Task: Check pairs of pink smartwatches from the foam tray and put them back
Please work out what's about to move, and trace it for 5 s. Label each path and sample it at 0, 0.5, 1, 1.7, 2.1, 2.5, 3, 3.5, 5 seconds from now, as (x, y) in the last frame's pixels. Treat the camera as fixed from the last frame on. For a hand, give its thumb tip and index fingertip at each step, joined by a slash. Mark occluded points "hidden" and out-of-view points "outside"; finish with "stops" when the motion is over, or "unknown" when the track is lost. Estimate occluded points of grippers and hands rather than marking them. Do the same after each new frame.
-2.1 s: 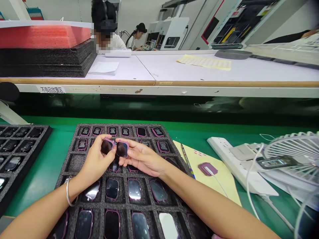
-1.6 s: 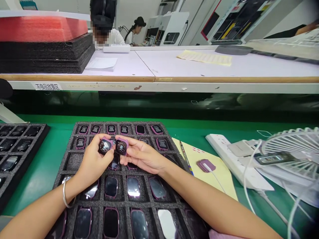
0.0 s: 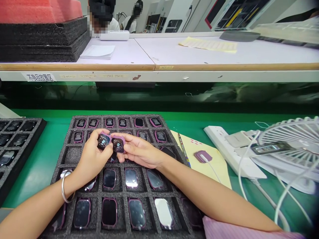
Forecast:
pink smartwatch: (103, 141) (103, 140) (104, 141) (104, 141) (106, 136) (109, 136) (110, 138) (110, 139) (112, 140)
pink smartwatch: (118, 144) (119, 143) (119, 142) (119, 143) (126, 135) (125, 135) (125, 137) stops
left hand: (111, 143)/(108, 133) (110, 142)/(109, 133) (111, 142)/(109, 134) (111, 143)/(110, 134) (111, 136)/(107, 124) (112, 132)/(109, 125) (113, 140)/(111, 130) stops
right hand: (125, 147)/(111, 136) (126, 146)/(113, 136) (126, 145)/(113, 134) (126, 146)/(113, 135) (128, 132)/(119, 127) (125, 138)/(120, 127) (124, 142)/(120, 129) (123, 142)/(119, 130) (123, 140)/(121, 132)

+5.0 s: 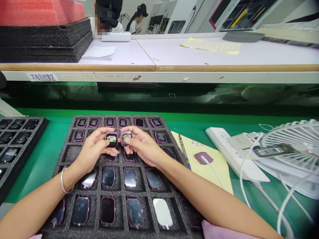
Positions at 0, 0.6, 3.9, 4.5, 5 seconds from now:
pink smartwatch: (112, 139) (111, 140) (93, 143) (107, 134) (111, 133)
pink smartwatch: (127, 138) (126, 139) (182, 167) (128, 136) (131, 133)
left hand: (113, 141)/(113, 131) (113, 140)/(112, 131) (109, 158)/(100, 128) (117, 141)/(109, 126) (118, 142)/(110, 120)
right hand: (122, 139)/(121, 132) (123, 143)/(121, 132) (173, 170)/(138, 137) (129, 143)/(122, 127) (131, 140)/(127, 124)

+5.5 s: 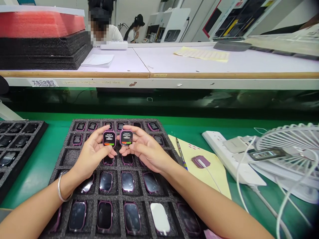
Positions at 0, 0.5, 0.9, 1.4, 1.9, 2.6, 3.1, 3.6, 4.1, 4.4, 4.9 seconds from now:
pink smartwatch: (109, 138) (108, 140) (112, 141) (113, 143) (112, 143) (110, 138) (106, 124) (95, 65) hidden hidden (94, 18)
pink smartwatch: (127, 137) (125, 140) (128, 140) (129, 141) (129, 141) (126, 137) (133, 125) (146, 71) (151, 32) (152, 25) (155, 27)
left hand: (115, 146)/(109, 126) (115, 147)/(109, 131) (116, 149)/(112, 131) (116, 147)/(113, 133) (114, 147)/(112, 133) (110, 146)/(109, 125) (103, 123)/(106, 106) unknown
right hand: (127, 147)/(123, 128) (124, 148)/(122, 132) (125, 147)/(123, 132) (125, 145)/(124, 133) (126, 147)/(124, 133) (128, 147)/(124, 128) (139, 114)/(129, 112) (161, 33)/(144, 36) outside unknown

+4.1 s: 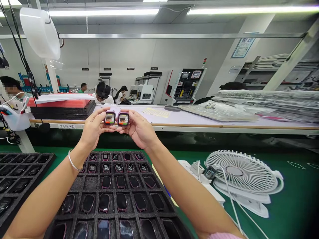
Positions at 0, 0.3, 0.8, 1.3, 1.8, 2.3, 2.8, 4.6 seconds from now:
pink smartwatch: (110, 118) (110, 118) (109, 117) (109, 109) (107, 151) (108, 158) (108, 159) (104, 162)
pink smartwatch: (123, 119) (123, 118) (124, 119) (123, 111) (118, 151) (119, 158) (120, 160) hidden
left hand: (109, 112)/(110, 109) (107, 110)/(109, 108) (101, 105)/(111, 107) (110, 112)/(110, 97) (112, 158)/(108, 141) (113, 166)/(109, 150) (114, 164)/(110, 151) (108, 166)/(108, 153)
right hand: (125, 111)/(120, 112) (125, 109)/(120, 111) (125, 110)/(120, 111) (126, 101)/(121, 103) (117, 159)/(116, 144) (119, 166)/(116, 151) (121, 163)/(117, 153) unknown

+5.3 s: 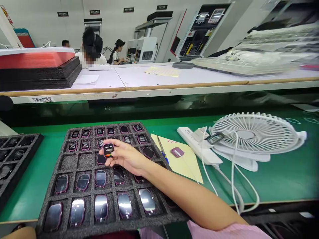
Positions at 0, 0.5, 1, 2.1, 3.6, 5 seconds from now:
pink smartwatch: (95, 145) (97, 145) (99, 146) (101, 152) (102, 151) (99, 150)
pink smartwatch: (108, 150) (115, 142) (114, 145) stops
right hand: (110, 156)/(104, 144) (117, 151)/(111, 135) (115, 154)/(110, 137) (112, 151)/(111, 141) (115, 142)/(112, 140) (112, 153)/(112, 139)

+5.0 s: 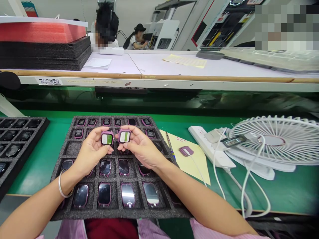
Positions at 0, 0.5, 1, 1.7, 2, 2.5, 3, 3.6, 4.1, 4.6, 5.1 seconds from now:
pink smartwatch: (107, 139) (106, 139) (109, 142) (110, 138) (109, 139) (109, 139) (109, 136) (106, 140) (98, 138) (73, 145) (72, 147)
pink smartwatch: (124, 137) (126, 138) (128, 138) (128, 136) (127, 136) (125, 136) (124, 134) (126, 139) (121, 138) (92, 149) hidden
left hand: (113, 146)/(108, 130) (112, 141)/(107, 131) (112, 140)/(109, 132) (114, 144)/(111, 127) (110, 138)/(109, 128) (111, 139)/(110, 128) (113, 144)/(109, 125) (108, 135)/(108, 131) (106, 141)/(103, 129) (77, 149)/(76, 137) (103, 150)/(100, 146)
right hand: (120, 144)/(121, 129) (120, 142)/(122, 131) (124, 135)/(124, 131) (123, 139)/(124, 128) (122, 139)/(123, 128) (126, 132)/(121, 127) (122, 144)/(121, 126) (124, 135)/(122, 132) (121, 147)/(118, 129) (91, 157)/(88, 145) (117, 140)/(119, 141)

